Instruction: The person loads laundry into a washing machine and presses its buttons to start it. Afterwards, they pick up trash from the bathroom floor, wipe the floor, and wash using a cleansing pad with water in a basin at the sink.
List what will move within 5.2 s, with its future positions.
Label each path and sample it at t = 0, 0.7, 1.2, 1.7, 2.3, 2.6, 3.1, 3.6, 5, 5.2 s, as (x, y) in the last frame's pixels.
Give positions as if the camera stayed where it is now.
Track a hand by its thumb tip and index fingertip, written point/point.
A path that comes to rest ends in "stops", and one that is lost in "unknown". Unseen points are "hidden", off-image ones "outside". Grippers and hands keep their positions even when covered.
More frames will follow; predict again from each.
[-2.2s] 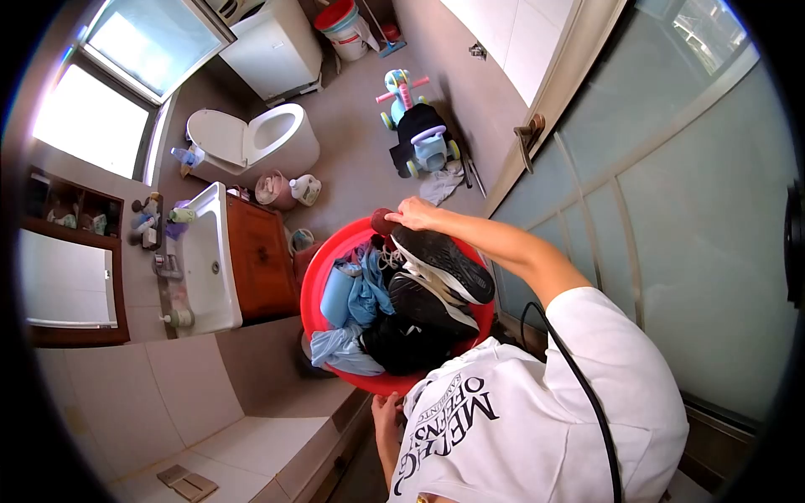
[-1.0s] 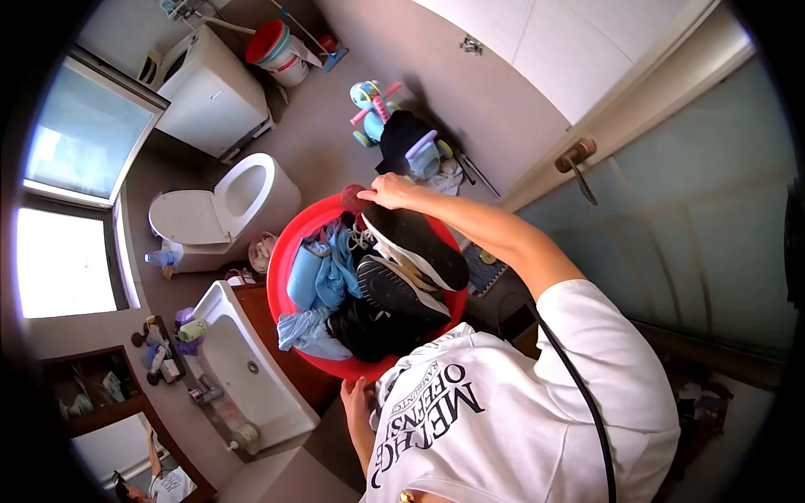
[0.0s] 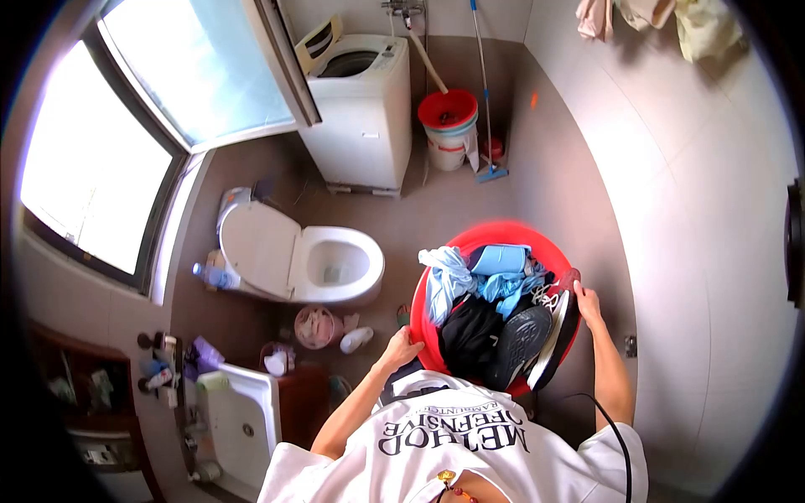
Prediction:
large red plastic basin: (496, 309) (495, 263) (477, 137) (392, 63) (402, 83) (391, 98) (371, 94) (373, 97) (371, 105) (373, 108)
black sneaker with white midsole: (519, 346) (513, 295) (503, 160) (404, 72) (378, 20) (364, 35) (246, 24) (276, 119) hidden hidden
black sneaker with white midsole: (555, 340) (547, 297) (544, 158) (444, 65) (455, 83) (445, 97) (416, 84) (414, 83) (259, 57) (270, 101)
black garment with white logo: (469, 337) (466, 282) (450, 150) (360, 70) (367, 82) (359, 105) (353, 108) (356, 111) (356, 120) (358, 123)
pale blue garment: (445, 279) (453, 228) (432, 98) (363, 37) (367, 58) (359, 70) (343, 72) (348, 78) (341, 83) (345, 87)
bright blue garment: (508, 277) (508, 231) (490, 100) (412, 32) (419, 52) (411, 61) (388, 58) (392, 62) (387, 66) (391, 69)
red floral insole: (571, 282) (563, 245) (547, 107) (469, 28) (476, 44) (467, 51) (435, 39) (434, 42) (425, 73) (428, 72)
left hand: (424, 344)/(414, 335) (426, 273)/(420, 271) (402, 116)/(397, 123) (329, 54)/(328, 63) (373, 19)/(372, 21) (375, 32)/(364, 27) (250, 16)/(241, 21) (287, 110)/(272, 102) (257, 69)/(253, 61) (268, 111)/(265, 103)
right hand: (576, 281)/(577, 296) (572, 249)/(572, 265) (563, 128)/(566, 148) (496, 43)/(491, 59) (485, 39)/(478, 51) (475, 46)/(469, 59) (440, 30)/(438, 46) (439, 32)/(437, 49) (439, 38)/(436, 51) (440, 40)/(439, 53)

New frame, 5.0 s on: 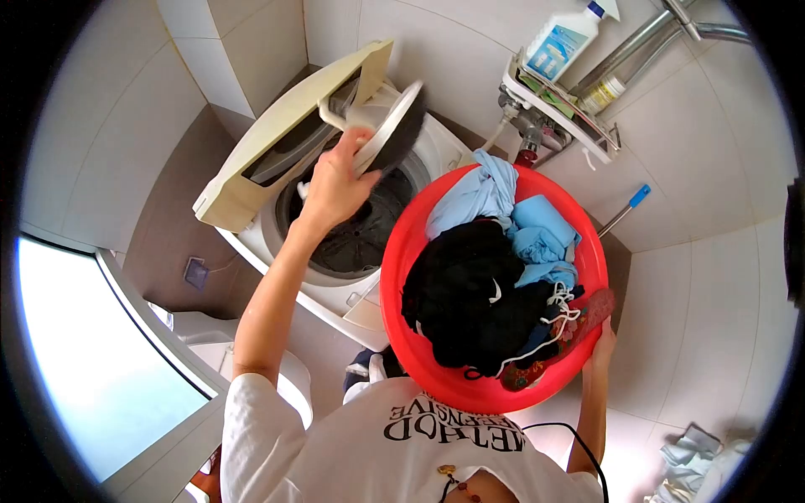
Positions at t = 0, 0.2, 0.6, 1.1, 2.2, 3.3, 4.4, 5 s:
large red plastic basin: (494, 288) (493, 280) (491, 269) (533, 274) (547, 313) (515, 355) (454, 375) (504, 393)
black sneaker with white midsole: (384, 136) (362, 173) (360, 203) hidden hidden hidden hidden hidden
black garment with white logo: (468, 296) (467, 287) (468, 277) (503, 264) (590, 340) (397, 297) hidden hidden
pale blue garment: (474, 195) (473, 191) (474, 183) (517, 188) (541, 210) (483, 274) (314, 348) hidden
bright blue garment: (543, 241) (542, 234) (540, 226) (570, 233) (585, 266) (556, 300) (369, 371) hidden
red floral insole: (566, 334) (569, 325) (566, 312) (599, 312) (598, 351) (575, 384) hidden hidden
gray-brown garment: hidden hidden hidden hidden hidden (446, 373) (297, 390) hidden
left hand: (373, 178)/(367, 140) (354, 197)/(352, 170) (349, 206)/(349, 187) (601, 335)/(617, 291) (583, 321)/(582, 313) (361, 309)/(341, 285) (384, 384)/(396, 387) (420, 390)/(430, 376)
right hand: (610, 315)/(595, 310) (609, 306)/(595, 302) (604, 294)/(590, 293) (629, 297)/(616, 294) (640, 329)/(629, 323) (629, 371)/(628, 359) (360, 318)/(395, 322) (595, 470)/(600, 453)

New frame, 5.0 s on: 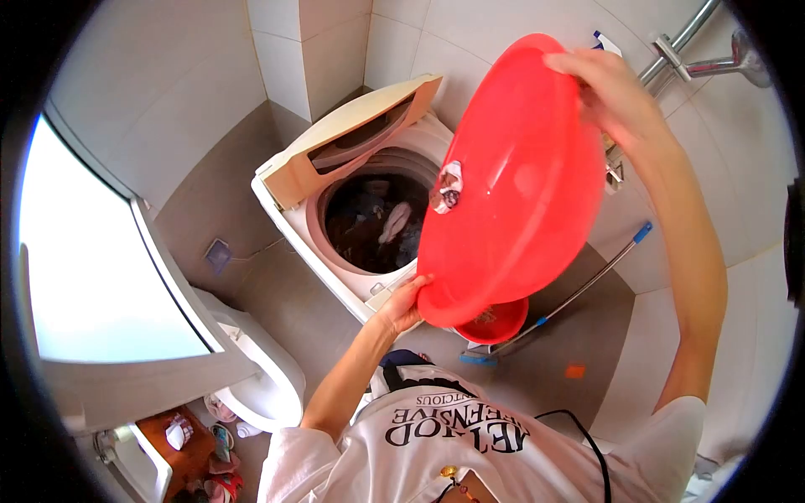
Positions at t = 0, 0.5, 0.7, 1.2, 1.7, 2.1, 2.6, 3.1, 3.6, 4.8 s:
large red plastic basin: (513, 182) (511, 180) (524, 226) (412, 422) (303, 442) (283, 435) (267, 424) (239, 417) (239, 409) (256, 373)
small white and brown patterned sock: (447, 186) (456, 208) (402, 267) hidden hidden hidden hidden hidden hidden hidden
white toilet lid: hidden hidden (196, 368) (196, 368) (196, 368) (173, 369) (179, 398) (183, 419) hidden hidden
left hand: (431, 277)/(442, 271) (460, 295)/(461, 283) (462, 331)/(468, 324) outside (212, 438)/(210, 436) (162, 378)/(144, 362) (175, 406)/(173, 401) (214, 467)/(235, 460) (252, 444)/(257, 442) (336, 214)/(308, 209)
right hand: (554, 62)/(560, 75) (692, 201)/(686, 204) (676, 223)/(669, 224) outside (299, 459)/(297, 457) (275, 457)/(275, 455) (252, 445)/(254, 445) (224, 434)/(224, 429) (278, 442)/(276, 435) (359, 205)/(349, 182)

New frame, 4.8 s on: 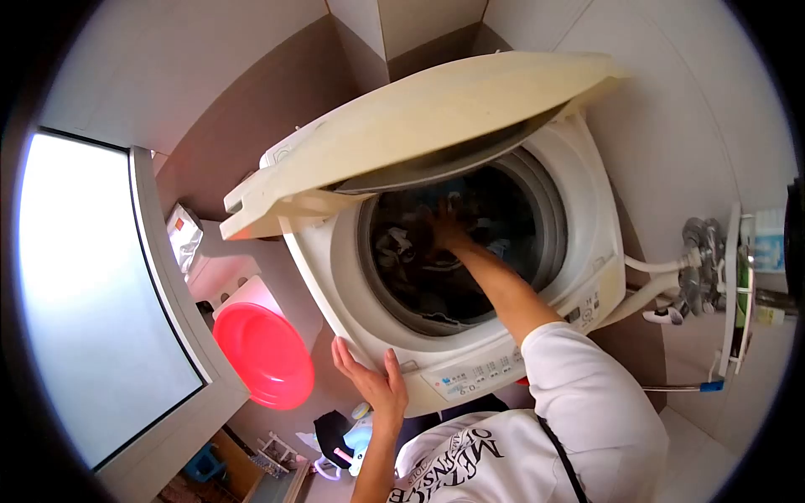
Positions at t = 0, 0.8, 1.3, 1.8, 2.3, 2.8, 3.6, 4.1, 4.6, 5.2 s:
gray-brown garment: (400, 246) (443, 292) (383, 363) hidden hidden hidden hidden hidden hidden hidden
cream washing machine lid: (421, 141) (421, 141) (421, 141) (482, 283) (489, 313) stops
right hand: (430, 256)/(425, 208) (492, 280)/(471, 247) (438, 280)/(409, 263) (505, 373)/(508, 367) (552, 415)/(567, 408) (596, 352)/(619, 332) (589, 360)/(597, 335) (506, 442)/(505, 429) (488, 444)/(488, 427) (501, 438)/(500, 421)

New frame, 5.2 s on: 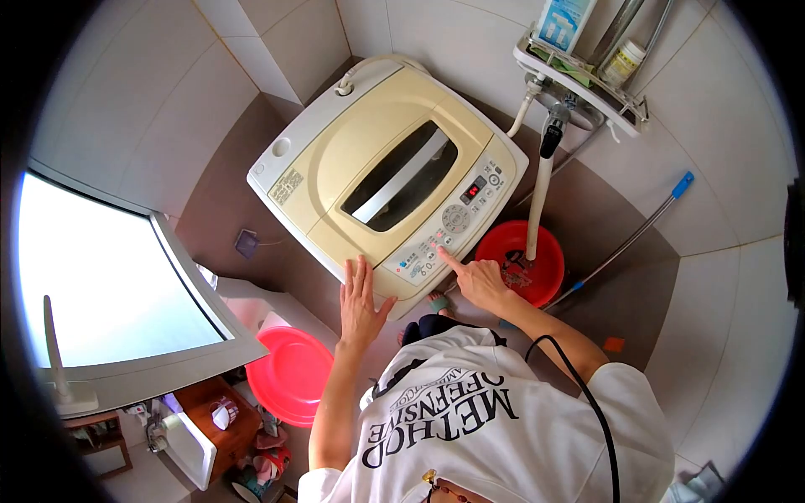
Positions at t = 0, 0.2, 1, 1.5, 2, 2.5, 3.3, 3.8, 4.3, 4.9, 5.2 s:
right hand: (465, 275)/(444, 246) (465, 274)/(447, 247) (474, 267)/(460, 233) (510, 212)/(508, 175) (512, 205)/(507, 169) (497, 218)/(488, 182) (460, 264)/(447, 238) (481, 254)/(468, 230) (493, 329)/(488, 324) (372, 343)/(386, 346) (382, 366)/(388, 367)

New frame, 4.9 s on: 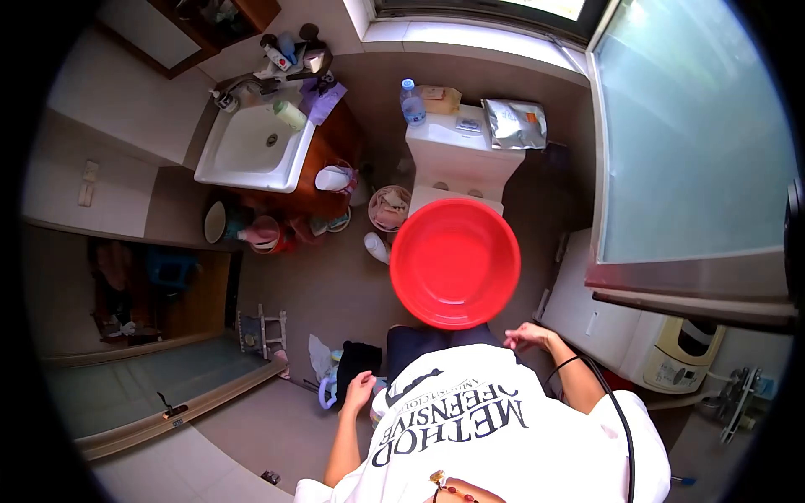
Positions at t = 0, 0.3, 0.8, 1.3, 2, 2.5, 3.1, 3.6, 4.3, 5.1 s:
pink waste bin: (390, 209) (390, 209) (390, 209) (390, 209) (397, 201) (366, 218) (324, 261) (334, 241) (342, 233) (342, 233)
left hand: (374, 378)/(370, 373) (356, 339)/(354, 333) (329, 256)/(330, 255) (379, 243)/(381, 245) (387, 223)/(386, 222) (343, 241)/(347, 239) (304, 288)/(306, 285) (324, 264)/(322, 263) (353, 256)/(360, 264) (375, 239)/(380, 243)
right hand: (507, 332)/(511, 347) (496, 361)/(501, 370) (401, 367)/(397, 377) (354, 351)/(382, 341) (357, 344)/(385, 333) (358, 351)/(383, 339) (371, 335)/(386, 330) (397, 247)/(400, 247) (402, 221)/(405, 219) (400, 191)/(398, 185)

